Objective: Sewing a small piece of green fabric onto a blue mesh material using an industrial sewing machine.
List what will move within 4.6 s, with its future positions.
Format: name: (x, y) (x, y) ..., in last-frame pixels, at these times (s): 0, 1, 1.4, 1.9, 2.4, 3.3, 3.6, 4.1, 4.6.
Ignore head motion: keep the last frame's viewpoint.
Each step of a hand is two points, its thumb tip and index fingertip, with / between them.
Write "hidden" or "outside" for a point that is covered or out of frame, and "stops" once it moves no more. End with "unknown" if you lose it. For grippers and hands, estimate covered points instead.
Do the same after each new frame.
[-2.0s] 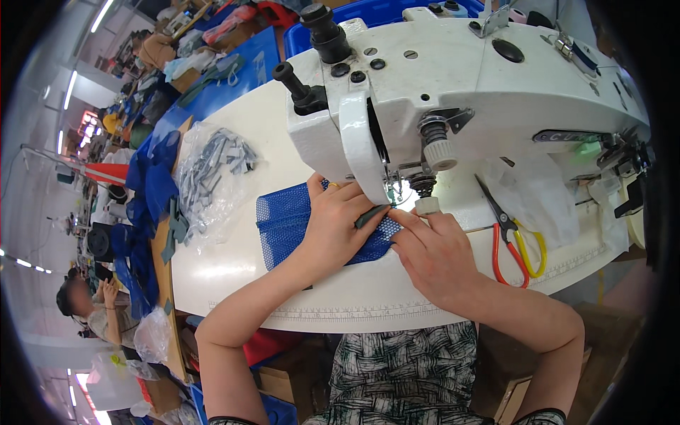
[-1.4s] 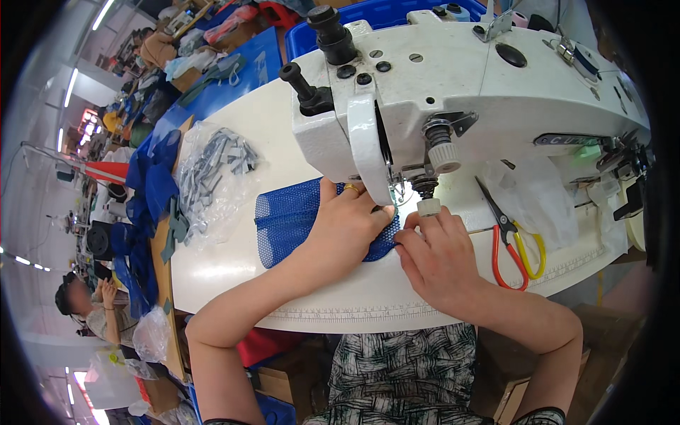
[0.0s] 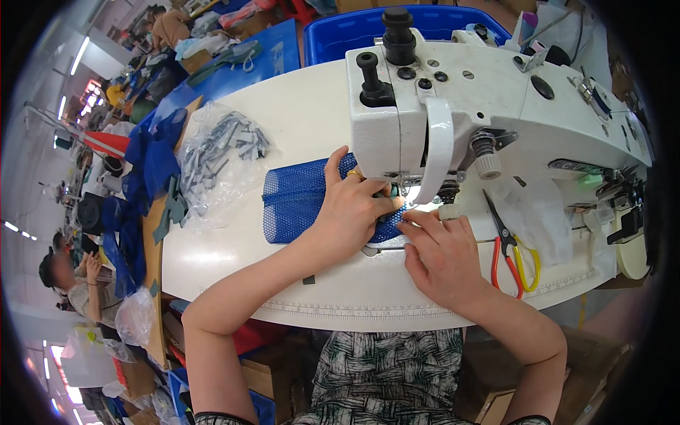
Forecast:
blue mesh piece with green fabric trim: (318, 200) (326, 201) (324, 221) (322, 224) (319, 217) (314, 209) (317, 214) (320, 223) (319, 213)
left hand: (376, 208)/(396, 208) (370, 209)/(382, 196) (366, 254)/(371, 247) (387, 236)/(380, 235) (374, 226)/(371, 222) (381, 232)/(382, 216) (385, 222)/(386, 216) (380, 240)/(395, 229) (385, 229)/(397, 214)
right hand: (413, 249)/(406, 224) (412, 251)/(395, 234) (398, 267)/(388, 254) (398, 264)/(397, 255) (398, 265)/(390, 250) (393, 268)/(390, 253) (392, 264)/(391, 255) (403, 261)/(405, 255) (405, 257)/(400, 240)

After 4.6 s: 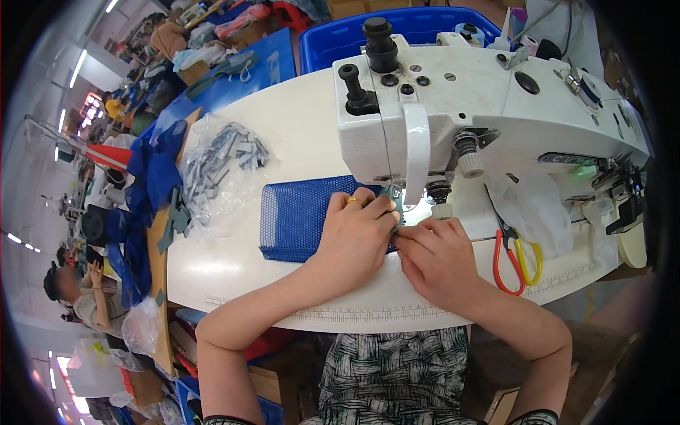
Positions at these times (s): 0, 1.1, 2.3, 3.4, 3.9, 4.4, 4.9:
blue mesh piece with green fabric trim: (320, 219) (330, 219) (331, 233) stops
left hand: (385, 232)/(396, 217) (362, 261)/(351, 234) (373, 266)/(367, 254) (394, 243)/(398, 225) (387, 232)/(395, 217) (382, 267)/(390, 260) (389, 245)/(394, 223)
right hand: (406, 258)/(400, 242) (407, 250)/(402, 234) (405, 253)/(403, 237) (407, 272)/(404, 263) (407, 266)/(402, 256) stops

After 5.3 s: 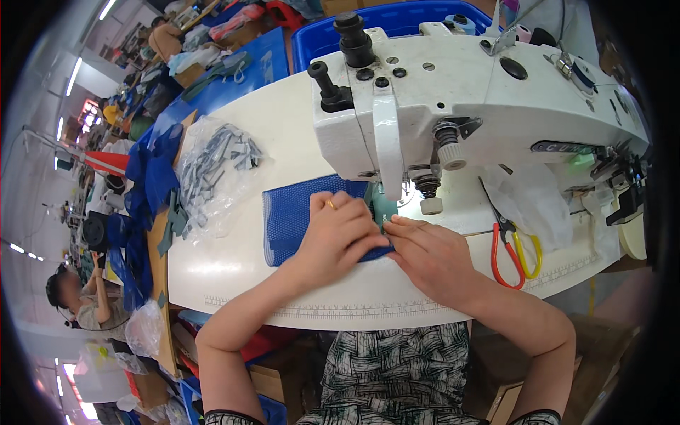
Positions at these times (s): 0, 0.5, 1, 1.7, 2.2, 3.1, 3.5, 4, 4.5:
blue mesh piece with green fabric trim: (322, 220) (319, 226) (315, 214) (314, 203) (315, 188) (297, 207) (335, 204) (354, 284) (350, 227)
left hand: (379, 241)/(378, 231) (383, 243)/(389, 225) (381, 223)/(385, 208) (379, 212)/(381, 203) (372, 199)/(378, 190) (344, 232)/(339, 223) (345, 256)/(352, 240) (351, 263)/(355, 254) (366, 191)/(376, 181)
right hand: (401, 255)/(394, 240) (400, 269)/(395, 254) (401, 253)/(394, 237) (404, 242)/(398, 221) (402, 241)/(394, 209) (403, 258)/(386, 246) (403, 244)/(389, 231) (400, 264)/(392, 264) (407, 241)/(400, 230)

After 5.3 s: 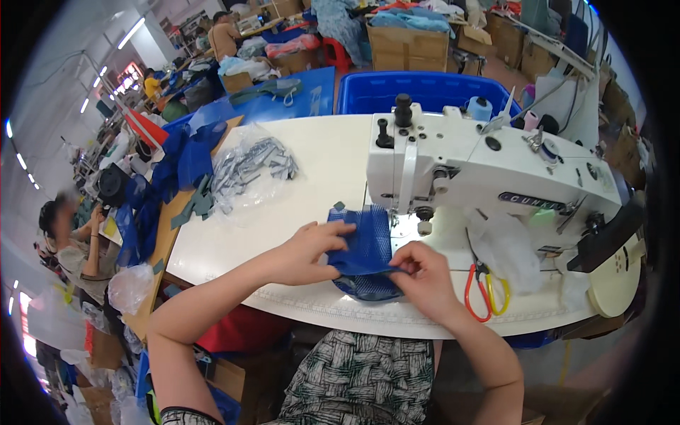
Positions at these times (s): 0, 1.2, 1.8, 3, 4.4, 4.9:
blue mesh piece with green fabric trim: (363, 253) (342, 275) (334, 274) (338, 285) stops
left hand: (335, 263)/(348, 244) (390, 274)/(393, 256) (375, 258)/(384, 250) (391, 254)/(394, 249) (395, 259)/(399, 252) (394, 252)/(397, 246)
right hand: (384, 271)/(393, 263) (400, 270)/(402, 263) (405, 253)/(405, 252) (404, 261)/(406, 256) (407, 257)/(409, 259) (407, 258)/(409, 252)

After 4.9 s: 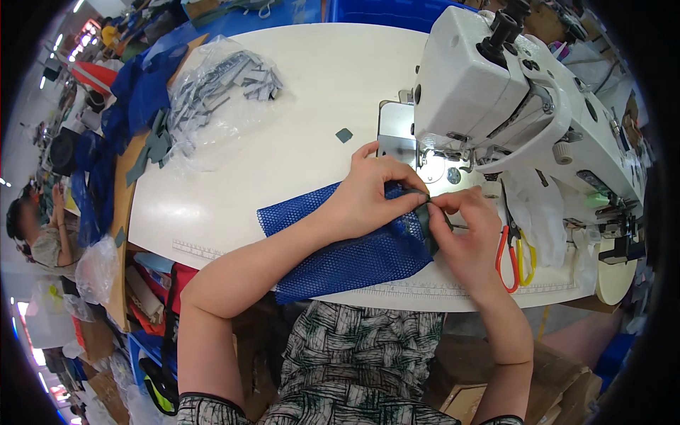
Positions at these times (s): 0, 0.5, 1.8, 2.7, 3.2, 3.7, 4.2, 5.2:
blue mesh piece with green fabric trim: (344, 242) (344, 242) (341, 241) (333, 248) (326, 251) (325, 252) (329, 240) (328, 232)
left hand: (417, 203)/(420, 194) (417, 203)/(417, 195) (406, 197)/(411, 189) (383, 216)/(374, 209) (376, 211)/(383, 209) (361, 244)/(378, 228) (365, 237)/(380, 223) (356, 233)/(379, 204)
right hand: (433, 212)/(437, 205) (436, 215)/(432, 203) (425, 217)/(430, 206) (401, 242)/(397, 231) (394, 249)/(397, 244) (392, 248)/(388, 237) (406, 246)/(397, 224) (401, 246)/(391, 216)

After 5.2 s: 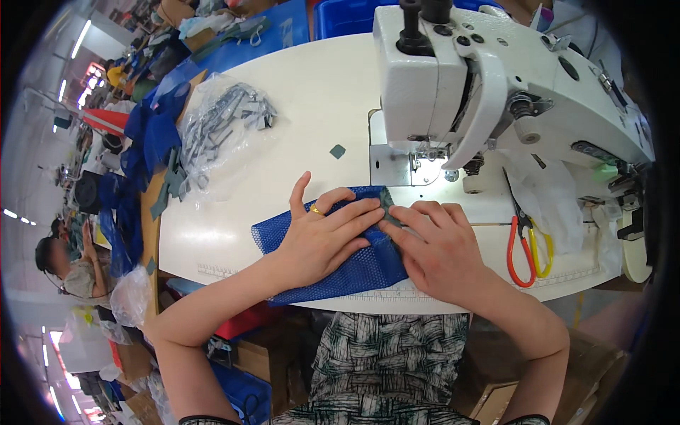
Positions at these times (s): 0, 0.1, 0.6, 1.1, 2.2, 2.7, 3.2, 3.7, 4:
blue mesh piece with green fabric trim: (334, 246) (341, 234) (363, 207) (359, 206) (362, 200) (364, 197) (367, 190) stops
left hand: (363, 244)/(381, 214) (370, 230)/(387, 202) (394, 195)/(409, 174) (376, 201)/(396, 198) (407, 222)/(415, 197) (408, 216)/(413, 192) (410, 208)/(415, 186) stops
right hand: (407, 251)/(392, 224) (414, 239)/(399, 212) (437, 211)/(425, 185) (438, 219)/(416, 185) (444, 223)/(436, 203) (439, 209)/(430, 180) (443, 195)/(459, 200) (439, 205)/(445, 205) (436, 205)/(443, 202)

